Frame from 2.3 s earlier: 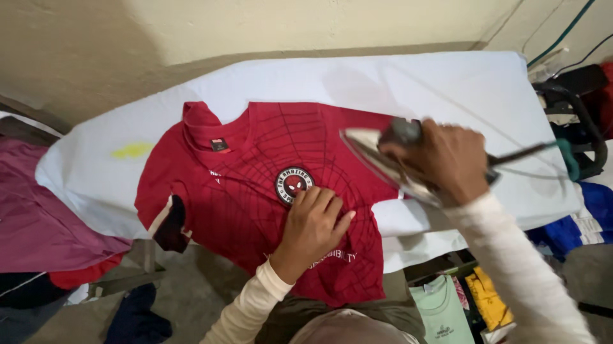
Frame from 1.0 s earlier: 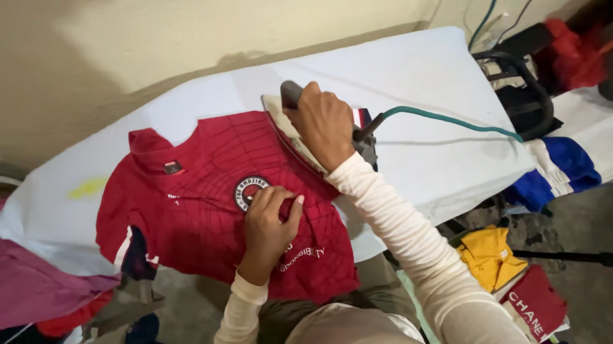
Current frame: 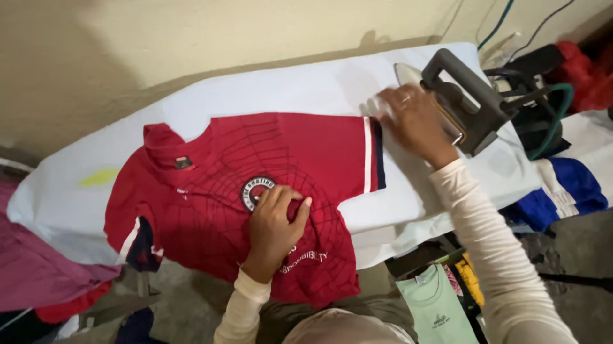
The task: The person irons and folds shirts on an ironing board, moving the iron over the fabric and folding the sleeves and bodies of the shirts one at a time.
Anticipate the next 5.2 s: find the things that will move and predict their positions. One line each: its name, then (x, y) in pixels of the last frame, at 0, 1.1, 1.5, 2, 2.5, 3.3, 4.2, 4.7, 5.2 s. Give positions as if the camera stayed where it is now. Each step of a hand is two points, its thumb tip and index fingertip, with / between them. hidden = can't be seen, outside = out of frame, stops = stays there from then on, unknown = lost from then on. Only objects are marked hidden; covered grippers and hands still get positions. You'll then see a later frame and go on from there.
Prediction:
red Spider-Man T-shirt: (247, 196) (241, 192) (256, 104) outside (291, 136) (253, 108) (239, 5) outside (270, 144)
left hand: (307, 199)/(298, 198) (81, 58)/(91, 21) outside unknown
right hand: (385, 112)/(394, 87) (318, 241)/(306, 213) (374, 89)/(376, 78) (486, 95)/(479, 66) (449, 192)/(459, 176) (582, 101)/(597, 84) (433, 16)/(435, 3) outside (439, 183)/(445, 161)

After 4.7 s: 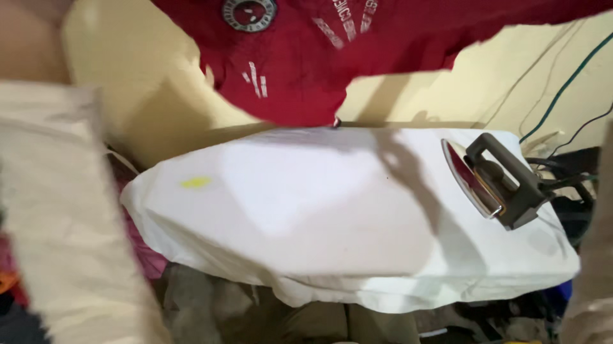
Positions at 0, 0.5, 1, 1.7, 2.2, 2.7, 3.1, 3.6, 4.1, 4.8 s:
red Spider-Man T-shirt: (326, 43) (331, 194) (332, 213) (338, 210) (340, 209) (349, 187) (355, 195) (351, 205) (330, 199) (321, 204)
gray electric iron with teal cord: (494, 182) (494, 182) (494, 182) (494, 182) (494, 182) (494, 182) (494, 182) (475, 173) (337, 178) (243, 148)
left hand: (152, 39)/(150, 37) (218, 271)/(224, 266) (198, 329)/(199, 314) (259, 120)/(245, 127) (237, 104)/(232, 117) (213, 82)/(201, 88) (239, 101)/(223, 101) (224, 192)/(203, 190) (212, 196)/(190, 199) (207, 205)/(190, 217)
right hand: (527, 84)/(534, 64) (491, 265)/(499, 244) (509, 275)/(508, 261) (423, 117)/(428, 117) (442, 122)/(450, 120) (546, 91)/(531, 92) (488, 81)/(485, 75) (480, 155)/(506, 156) (419, 158)/(429, 156) (230, 139)/(250, 125)

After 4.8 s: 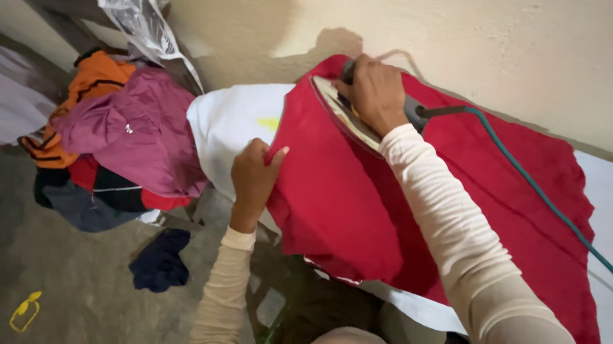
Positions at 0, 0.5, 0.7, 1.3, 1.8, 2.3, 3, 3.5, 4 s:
red Spider-Man T-shirt: (412, 196) (403, 194) (400, 183) (413, 197) (420, 194) stops
gray electric iron with teal cord: (366, 107) (348, 177) (339, 202) (336, 165) (431, 154) (477, 150) outside outside outside
left hand: (286, 150)/(266, 157) (271, 202)/(265, 210) (258, 203)/(257, 214) (253, 206)/(252, 211) (365, 186)/(340, 152) (368, 187)/(345, 154) (424, 229)/(412, 185) (415, 226)/(406, 181) (419, 228)/(409, 183)
right hand: (333, 86)/(360, 76) (328, 161)/(348, 152) (313, 200)/(336, 184) (296, 149)/(314, 137) (376, 135)/(407, 122) (408, 127)/(427, 120) (524, 131)/(561, 135) (499, 251)/(531, 256) (591, 172)/outside

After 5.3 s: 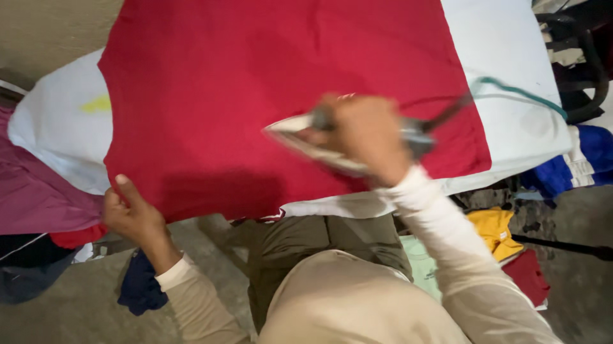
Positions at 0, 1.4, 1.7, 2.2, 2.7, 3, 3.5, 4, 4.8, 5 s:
gray electric iron with teal cord: (350, 140) (232, 151) (248, 167) (447, 47) (363, 94) (338, 29) (465, 20) (425, 155) (523, 51) (523, 51)
left hand: (120, 174)/(134, 194) (167, 203)/(175, 205) (146, 202)/(136, 204) (264, 120)/(235, 90) (232, 112)/(196, 84) (234, 114)/(195, 84) (236, 113)/(198, 85) (233, 113)/(196, 85) (301, 116)/(284, 78) (285, 114)/(267, 74)
right hand: (305, 135)/(326, 118) (166, 170)/(187, 140) (186, 186)/(206, 157) (410, 15)/(443, 5) (318, 85)/(343, 65) (293, 11)/outside outside (392, 143)/(423, 131) (398, 94)/(416, 56) (416, 105)/(428, 68)

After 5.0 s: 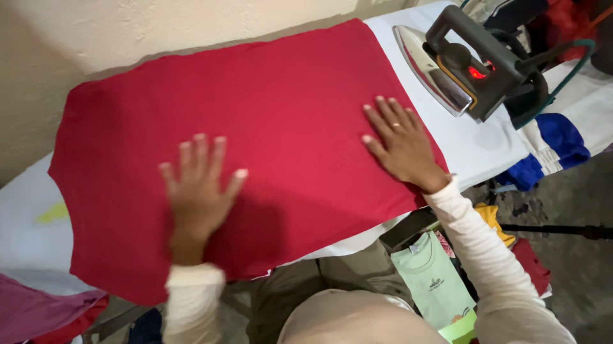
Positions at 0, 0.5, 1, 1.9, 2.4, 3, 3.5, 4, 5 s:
red Spider-Man T-shirt: (244, 158) (250, 158) (250, 160) (243, 130) (244, 129) (237, 134) (230, 135) stops
gray electric iron with teal cord: (460, 65) (460, 65) (460, 65) (460, 65) (460, 65) (460, 65) (460, 65) (447, 63) (366, 139)
left hand: (240, 175)/(215, 141) (110, 274)/(80, 282) (119, 281)/(121, 276) (55, 137)/(56, 127) (71, 191)/(65, 205) (97, 229)/(52, 234) (179, 207)/(159, 180) (104, 218)/(74, 225) (253, 193)/(226, 155)
right hand: (362, 141)/(365, 106) (432, 180)/(438, 178) (436, 188)/(441, 182) (410, 71)/(408, 70) (401, 99)/(412, 92) (396, 112)/(408, 105) (354, 150)/(359, 117) (451, 61)/(467, 41) (332, 143)/(368, 129)

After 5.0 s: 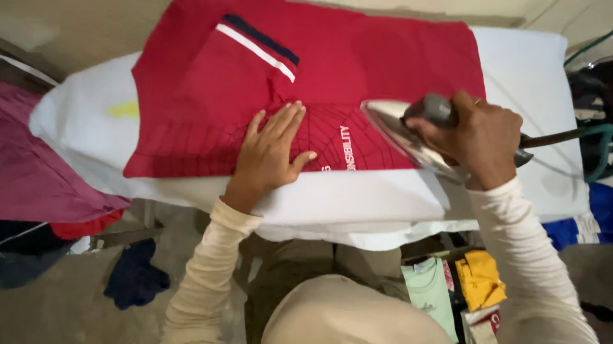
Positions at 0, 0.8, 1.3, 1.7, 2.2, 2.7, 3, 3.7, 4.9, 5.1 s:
gray electric iron with teal cord: (439, 136) (333, 136) (268, 133) (189, 132) (199, 89) (216, 59) (244, 60) (241, 69) (468, 154) (466, 140)
left hand: (315, 154)/(302, 108) (172, 140)/(141, 118) (140, 140)/(135, 158) (87, 181)/(96, 176) (177, 134)/(147, 125) (222, 137)/(158, 114) (225, 137)/(151, 118) (228, 138)/(144, 116) (317, 138)/(292, 103) (337, 143)/(315, 103)
right hand: (410, 127)/(454, 124) (313, 130)/(350, 115) (257, 138)/(291, 108) (180, 144)/(204, 105) (174, 89)/(202, 53) (189, 56)/(214, 15) (228, 76)/(244, 27) (225, 87)/(251, 45) (434, 151)/(479, 144) (421, 140)/(470, 136)

